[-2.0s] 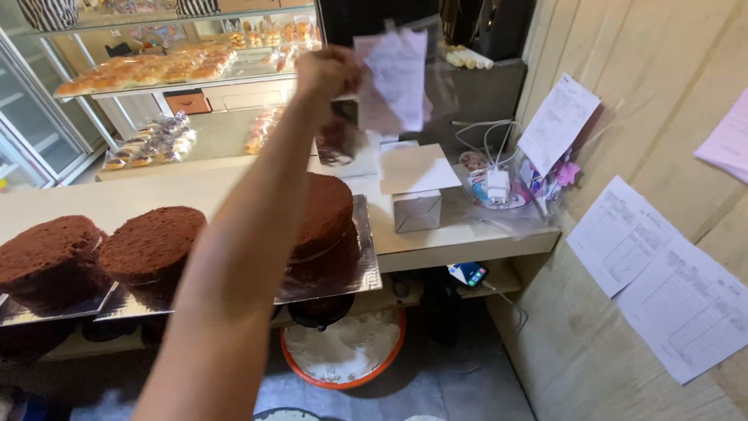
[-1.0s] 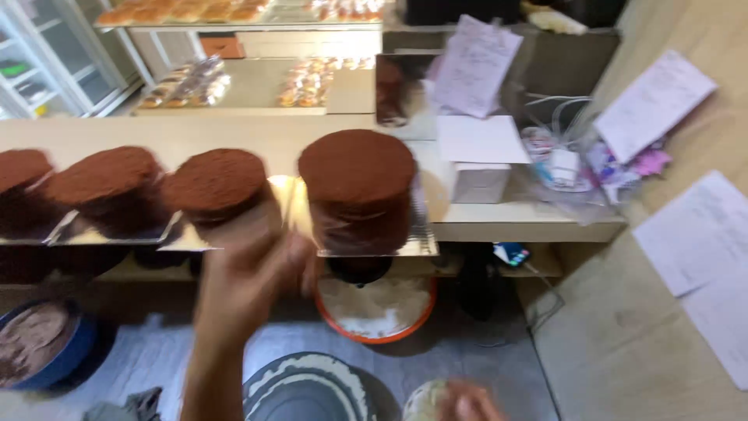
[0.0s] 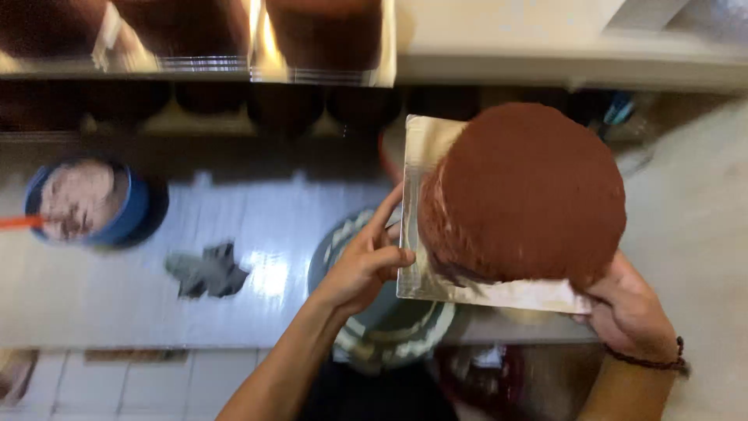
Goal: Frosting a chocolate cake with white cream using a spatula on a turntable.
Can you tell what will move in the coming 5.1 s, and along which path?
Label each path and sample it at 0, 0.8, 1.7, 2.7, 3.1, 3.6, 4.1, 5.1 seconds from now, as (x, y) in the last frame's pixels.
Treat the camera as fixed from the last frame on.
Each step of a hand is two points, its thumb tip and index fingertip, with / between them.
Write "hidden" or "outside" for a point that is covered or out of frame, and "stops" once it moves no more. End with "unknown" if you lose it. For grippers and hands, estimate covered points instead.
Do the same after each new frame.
round chocolate cake on foil board: (520, 201) (404, 320) stops
offset spatula with brown wooden handle: hidden (622, 372) (601, 372) (550, 372) (542, 376) (578, 404) (516, 376) (548, 364)
left hand: (402, 260)/(400, 191) (327, 359)/(324, 347) (509, 371)/(478, 322) (505, 380)/(484, 325) (512, 381)/(490, 324) (486, 388)/(469, 340) (488, 399)/(483, 358) (500, 354)/(480, 306)
right hand: (592, 291)/(573, 240) (501, 379)/(508, 366) (627, 400)/(616, 379) (556, 389)/(557, 372) (547, 397)/(546, 380) outside/(587, 412) outside/(554, 397) (557, 383)/(554, 366)

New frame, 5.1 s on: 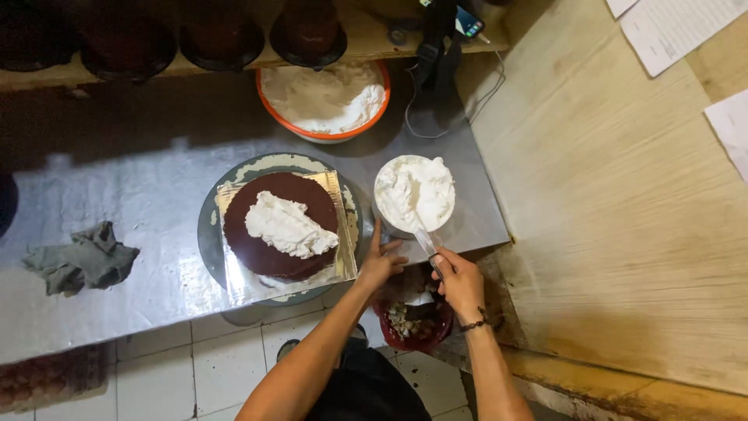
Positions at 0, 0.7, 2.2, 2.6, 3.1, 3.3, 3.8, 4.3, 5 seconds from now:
round chocolate cake on foil board: (282, 227) (282, 227) (282, 227) (282, 227) (282, 227) (282, 227) (282, 227) (270, 216) (279, 209)
offset spatula with brown wooden handle: (425, 242) (355, 233) (448, 234) stops
long palette knife with black handle: hidden hidden hidden hidden (207, 305) (226, 310) (366, 417) (395, 232) (406, 226)
white utensil drawer: hidden hidden hidden (157, 342) (157, 342) (157, 342) (194, 347) (177, 328) (177, 328)
left hand: (398, 257)/(375, 220) (393, 312)/(397, 296) (199, 284)/(210, 273) (206, 403)/(209, 397) outside outside (209, 370)/(214, 369) (171, 216)/(167, 199) (202, 179)/(208, 175)
right hand: (438, 258)/(436, 247) (401, 273)/(394, 250) (385, 348)/(384, 334) (308, 340)/(317, 333) (202, 334)/(208, 301) (220, 332)/(232, 324) outside (360, 270)/(366, 258) (354, 256)/(359, 253)

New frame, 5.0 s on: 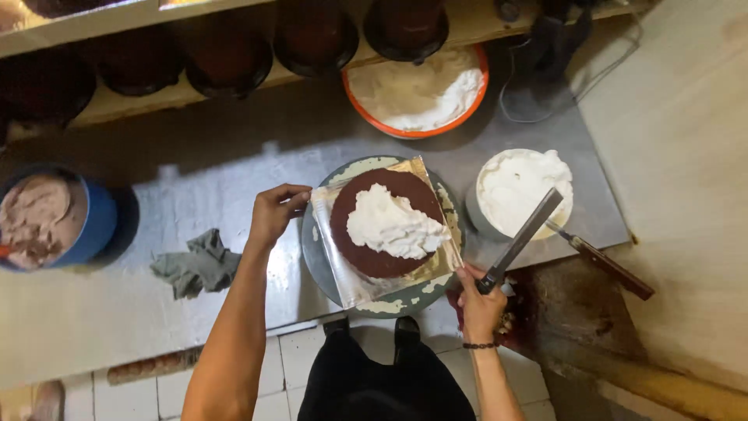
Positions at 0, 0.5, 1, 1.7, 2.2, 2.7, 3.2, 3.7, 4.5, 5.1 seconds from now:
worn grey-green cake turntable: (382, 236) (382, 236) (382, 247) (377, 260) stops
long palette knife with black handle: (521, 240) (517, 249) (513, 278) (456, 277) (448, 280) (462, 301) (475, 272) (453, 296) (458, 275) (453, 299)
left hand: (306, 194)/(310, 189) (312, 192)/(315, 186) (330, 292)/(317, 274) (343, 310)/(326, 288) (329, 307)/(320, 288) (342, 318)/(334, 301) (334, 311)/(321, 292) (326, 310)/(317, 290) (327, 305)/(317, 286) (340, 317)/(330, 299)
right hand: (461, 271)/(465, 267) (464, 281)/(467, 273) (543, 324)/(536, 289) (495, 317)/(478, 283) (507, 326)/(487, 307) (508, 342)/(490, 323) (505, 314)/(495, 280) (501, 350)/(477, 320) (494, 328)/(482, 298) (502, 353)/(484, 328)

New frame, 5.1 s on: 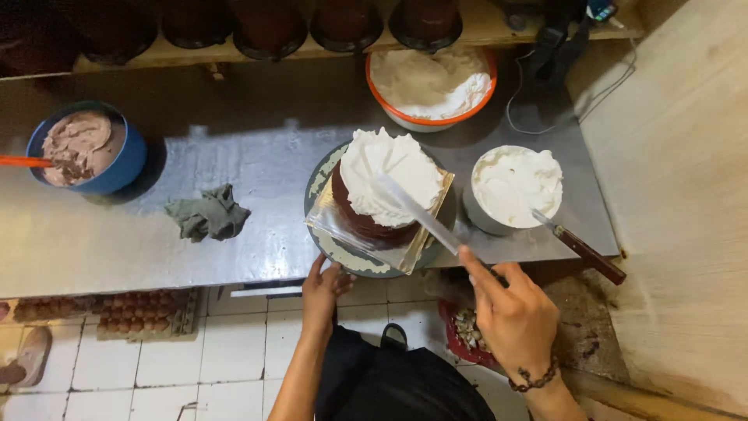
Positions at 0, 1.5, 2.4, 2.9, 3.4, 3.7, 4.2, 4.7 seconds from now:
long palette knife with black handle: (438, 229) (427, 232) (423, 244) (424, 242) (438, 239) (444, 232) (436, 232) (430, 232)
left hand: (336, 264)/(330, 252) (342, 262)/(343, 254) (322, 251)/(321, 247) (337, 256)/(334, 248) (315, 240)/(316, 231) (351, 270)/(357, 271) (374, 292)/(381, 290) (373, 284)/(382, 287)
right hand: (476, 282)/(462, 250) (466, 282)/(453, 248) (471, 289)/(452, 253) (470, 286)/(457, 253) (480, 287)/(473, 254) (477, 290)/(469, 257) (468, 296)/(462, 261) (458, 295)/(453, 260)

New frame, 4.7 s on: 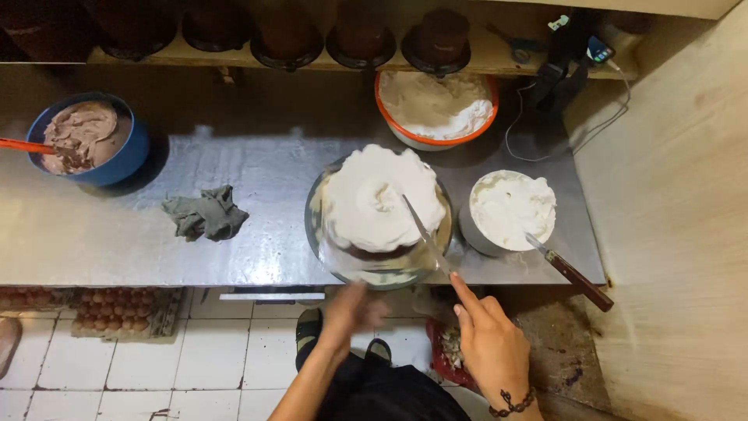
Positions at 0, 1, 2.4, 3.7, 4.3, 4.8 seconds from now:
offset spatula with brown wooden handle: (562, 267) (562, 267) (562, 267) (579, 178) (543, 121) (543, 121)
long palette knife with black handle: (435, 246) (427, 250) (405, 289) (532, 410) (565, 250) (569, 239)
left hand: (372, 293)/(381, 297) (375, 293)/(383, 295) (351, 292)/(353, 272) (622, 165)/(629, 153) (464, 199)/(466, 141) (292, 257)/(287, 234)
right hand: (458, 310)/(455, 274) (448, 309)/(446, 274) (424, 315)/(414, 292) outside (580, 277)/(580, 268) (596, 271)/(586, 247)

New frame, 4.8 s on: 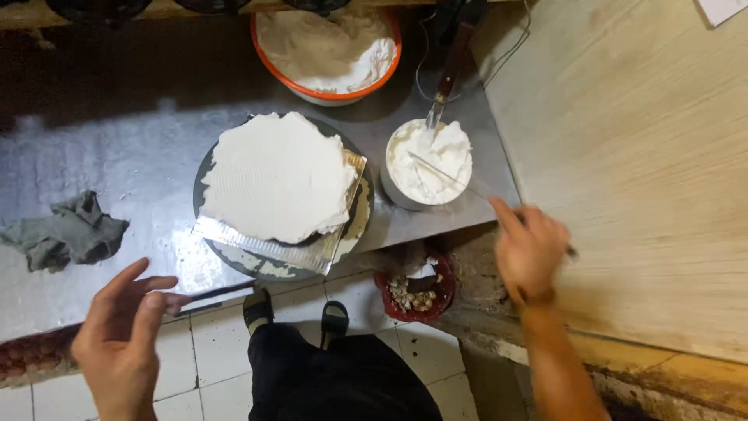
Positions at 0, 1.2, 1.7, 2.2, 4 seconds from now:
round chocolate cake on foil board: (280, 185) (283, 160) (284, 163) (307, 160) (286, 155)
worn grey-green cake turntable: (283, 201) (270, 182) (277, 186) (295, 181) (275, 179)
long palette knife with black handle: (479, 195) hidden hidden (456, 90) (222, 193)
left hand: (157, 294)/(142, 264) (237, 248)/(239, 234) (254, 251)/(242, 232) (261, 269)/(263, 246) (259, 250)/(254, 233)

